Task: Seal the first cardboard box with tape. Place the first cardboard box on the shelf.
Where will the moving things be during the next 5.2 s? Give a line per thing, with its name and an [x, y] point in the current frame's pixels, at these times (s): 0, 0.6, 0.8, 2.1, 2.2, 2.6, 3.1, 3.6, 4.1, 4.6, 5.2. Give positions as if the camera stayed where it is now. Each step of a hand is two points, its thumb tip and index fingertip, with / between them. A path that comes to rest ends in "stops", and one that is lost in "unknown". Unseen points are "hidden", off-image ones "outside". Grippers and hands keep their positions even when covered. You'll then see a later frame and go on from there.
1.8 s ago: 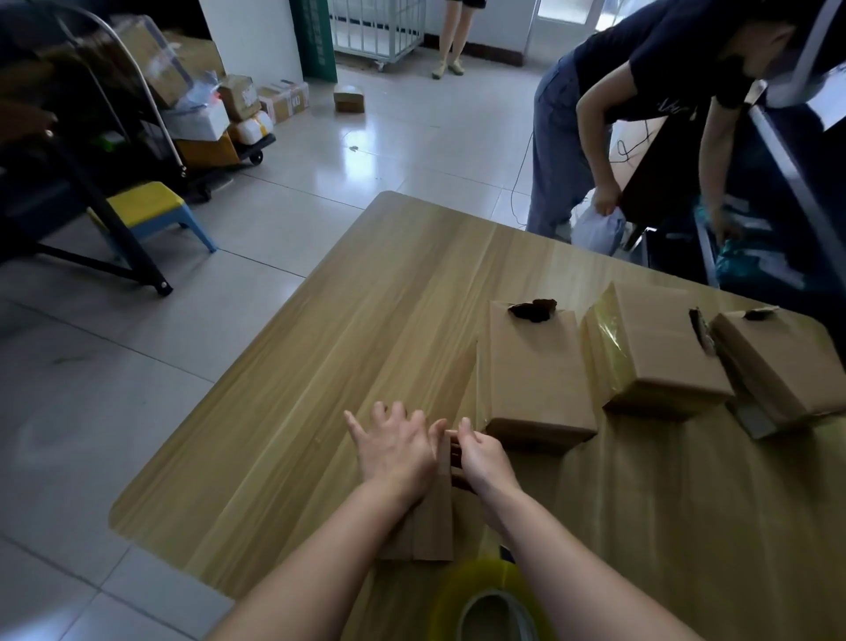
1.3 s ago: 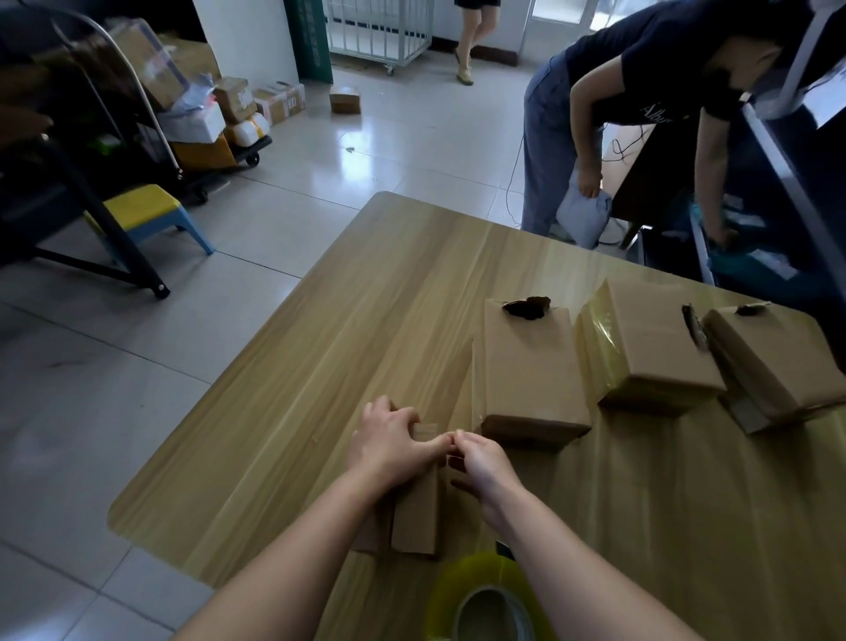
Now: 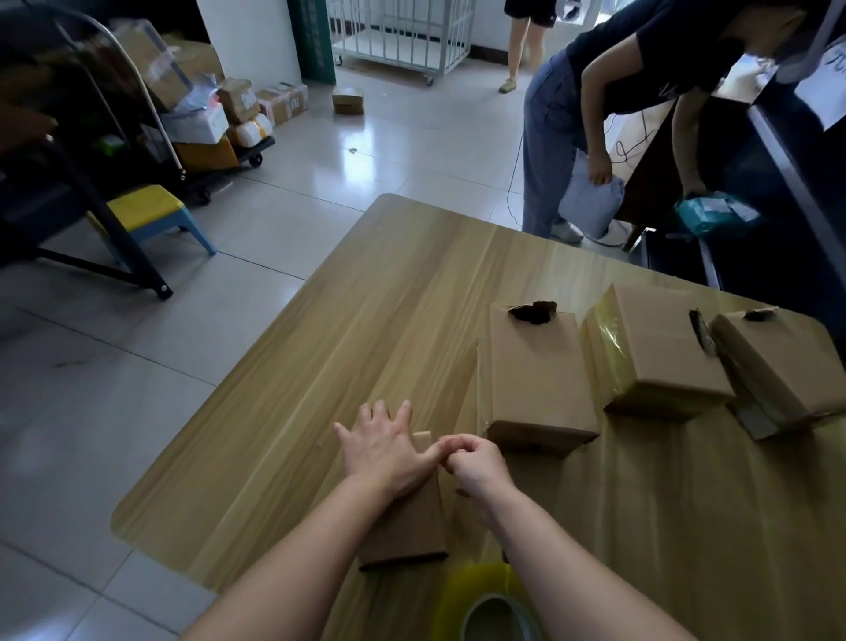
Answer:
small cardboard box with shipping label: [402, 509] [410, 475] [415, 466] [480, 388] [504, 378] [696, 354] outside hidden hidden hidden hidden
left hand: [452, 437]/[404, 406] [432, 409]/[408, 395] [417, 407]/[408, 390] [450, 344]/[452, 322] [472, 332]/[472, 303] [659, 308]/[652, 299] outside unknown
right hand: [446, 455]/[435, 446] [444, 426]/[441, 441] [448, 416]/[442, 432] [525, 381]/[523, 352] [553, 373]/[551, 342] [783, 347]/[782, 352] outside unknown

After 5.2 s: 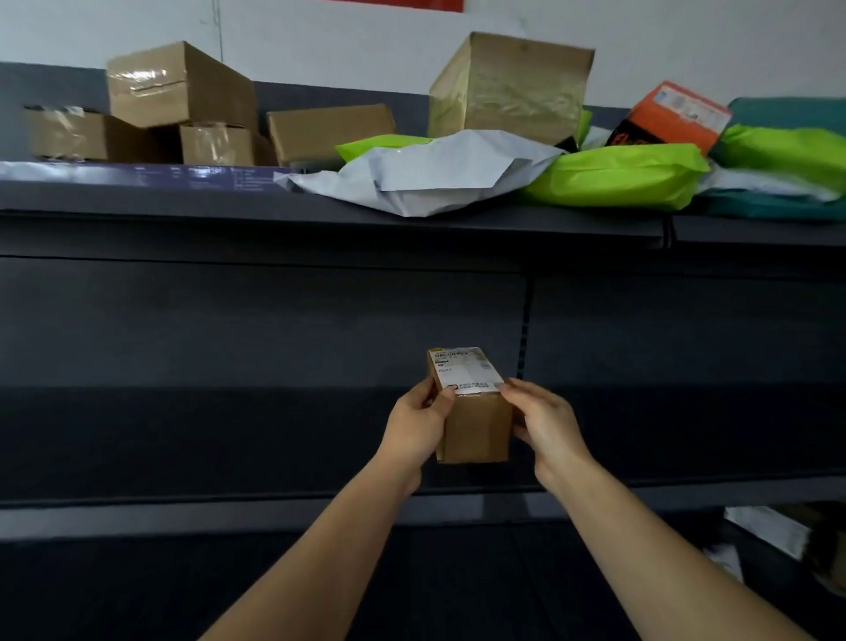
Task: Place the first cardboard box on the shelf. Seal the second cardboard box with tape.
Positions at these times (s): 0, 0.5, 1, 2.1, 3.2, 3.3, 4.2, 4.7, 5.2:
small cardboard box with shipping label: [471, 406] [520, 391] [549, 380] [544, 376] hidden hidden hidden hidden hidden
left hand: [448, 385]/[450, 373] [498, 372]/[500, 361] [533, 363]/[533, 356] [509, 350]/[510, 351] [58, 437]/[83, 446] outside unknown
right hand: [498, 383]/[501, 374] [550, 372]/[551, 370] [577, 364]/[579, 362] [557, 337]/[550, 335] [141, 433]/[131, 440] [64, 463]/[48, 472] unknown

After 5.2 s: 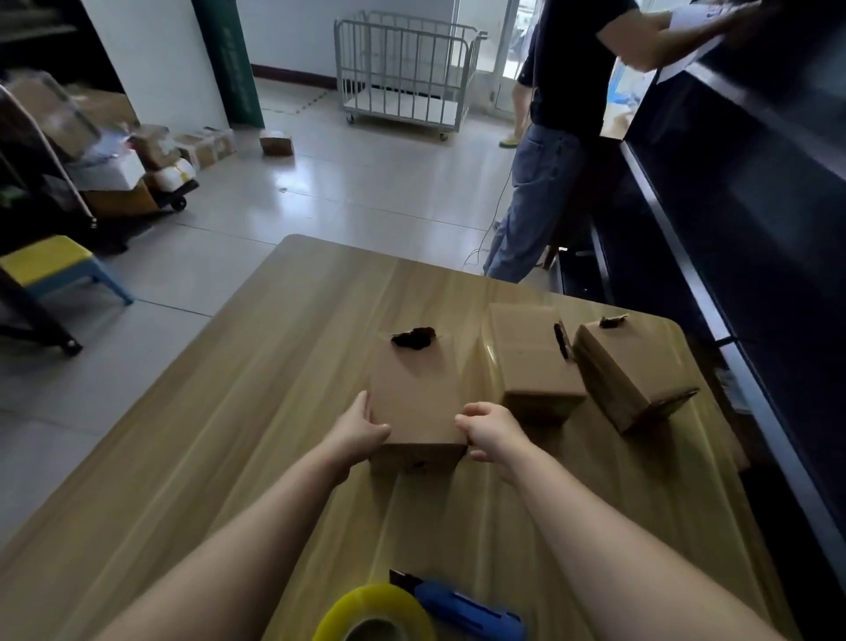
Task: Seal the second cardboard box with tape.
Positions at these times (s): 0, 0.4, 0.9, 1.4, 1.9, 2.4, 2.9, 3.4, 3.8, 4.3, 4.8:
flat cardboard box with torn edge: [416, 399] [413, 451] stops
left hand: [390, 426]/[362, 391] [393, 447]/[333, 413] [391, 428]/[376, 374] [384, 433]/[388, 383] [386, 429]/[396, 390] [393, 388]/[390, 385] [394, 386]/[388, 381] [409, 393]/[406, 400] [406, 393]/[401, 407] [386, 389]/[386, 386] [391, 387]/[388, 384]
right hand: [456, 417]/[462, 408] [455, 415]/[467, 452] [416, 402]/[428, 366] [417, 394]/[414, 381] [412, 390]/[418, 376] [410, 390]/[419, 381] [410, 389]/[419, 381] [423, 388]/[419, 378] [422, 390]/[418, 378] [395, 391]/[415, 386] [399, 392]/[417, 384]

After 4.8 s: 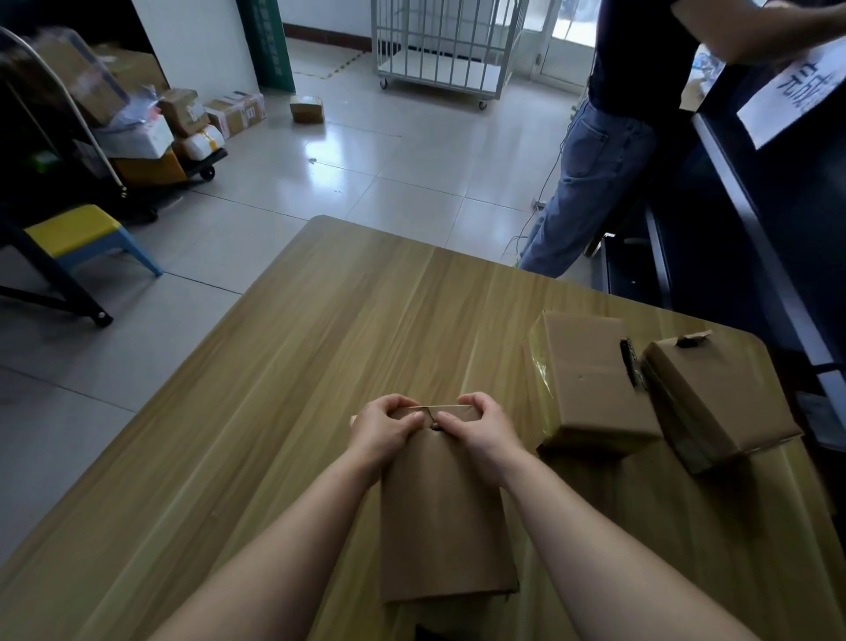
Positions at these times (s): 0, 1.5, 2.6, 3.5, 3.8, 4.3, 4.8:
flat cardboard box with torn edge: [446, 506] [435, 509] outside stops
yellow tape roll: outside outside outside outside [430, 575] [427, 439] [469, 420]
left hand: [426, 412]/[422, 404] [411, 406]/[412, 400] [341, 500]/[348, 505] outside outside/[386, 616] [402, 515]/[363, 485] [415, 462]/[423, 465]
right hand: [434, 415]/[455, 405] [447, 410]/[460, 398] [425, 495]/[427, 483] [409, 588]/[408, 589] [410, 549]/[415, 561] outside/[393, 582] [446, 465]/[493, 486]

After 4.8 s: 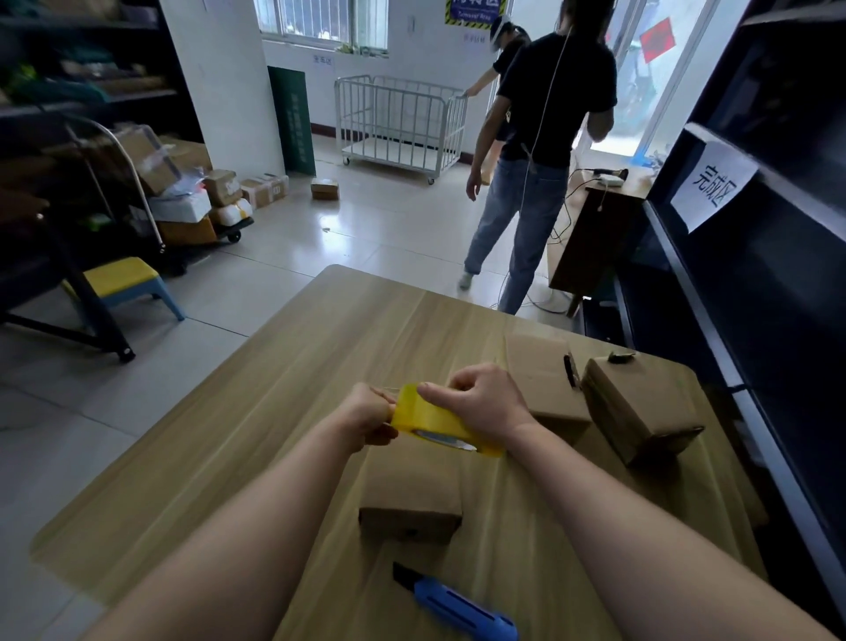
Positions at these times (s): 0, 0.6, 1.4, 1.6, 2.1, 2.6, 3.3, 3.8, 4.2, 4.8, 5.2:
flat cardboard box with torn edge: [412, 478] [405, 459] [373, 494] stops
yellow tape roll: [447, 422] [461, 437] [458, 425] [453, 425] [463, 431] [473, 446] [499, 477] [503, 505] [500, 513] [497, 521] [496, 523]
left hand: [398, 413]/[404, 413] [395, 406]/[395, 391] [365, 472]/[346, 405] [375, 390]/[396, 389] [409, 392]/[405, 399] [395, 379]/[397, 386] [369, 380]/[370, 389] [350, 408]/[357, 417] [349, 412]/[358, 418] stops
right hand: [415, 383]/[447, 411] [428, 370]/[450, 397] [435, 356]/[450, 374] [432, 357]/[442, 370] [433, 362]/[447, 383] [438, 365]/[462, 394] [452, 396]/[476, 399] [461, 418]/[477, 433] [454, 423]/[476, 434] [453, 429]/[474, 440] [453, 430]/[474, 441]

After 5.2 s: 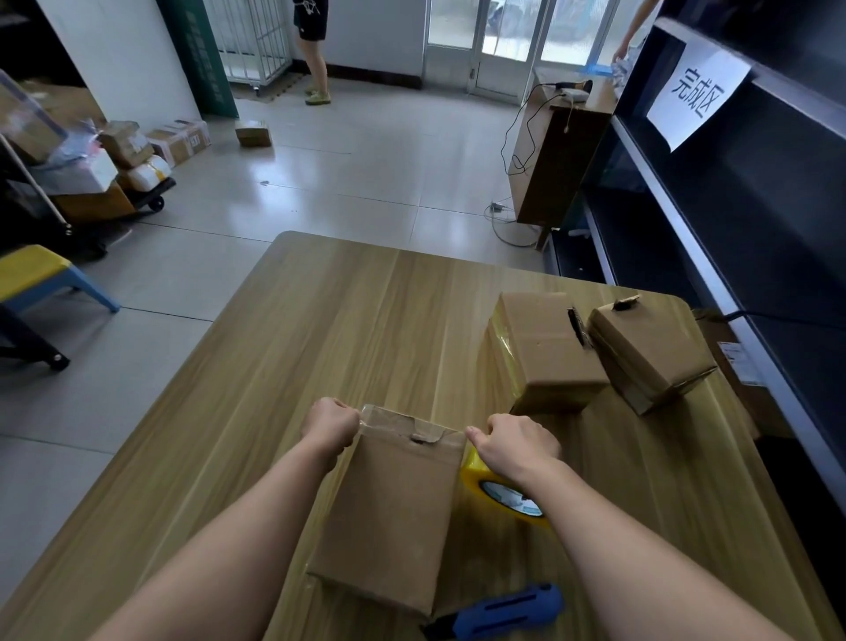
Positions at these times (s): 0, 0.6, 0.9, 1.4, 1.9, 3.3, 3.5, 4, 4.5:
flat cardboard box with torn edge: [391, 510] [391, 510] [391, 511] [404, 511] [400, 499] [333, 426] [334, 423] [334, 420] [337, 428]
yellow tape roll: [509, 486] [505, 487] [505, 486] [510, 483] [503, 494] [452, 500] [457, 523] [445, 517] [448, 517]
left hand: [349, 419]/[358, 425] [362, 415]/[365, 425] [360, 414]/[354, 424] [409, 421]/[374, 410] [427, 410]/[368, 378] [407, 433]/[391, 381] [403, 429]/[390, 378] [404, 442]/[390, 395] [434, 450]/[417, 475]
right hand: [469, 421]/[490, 425] [469, 422]/[487, 430] [468, 422]/[486, 435] [473, 430]/[487, 437] [466, 434]/[486, 443] [420, 431]/[448, 434] [414, 455]/[441, 465] [412, 442]/[433, 464] [426, 440]/[436, 472]

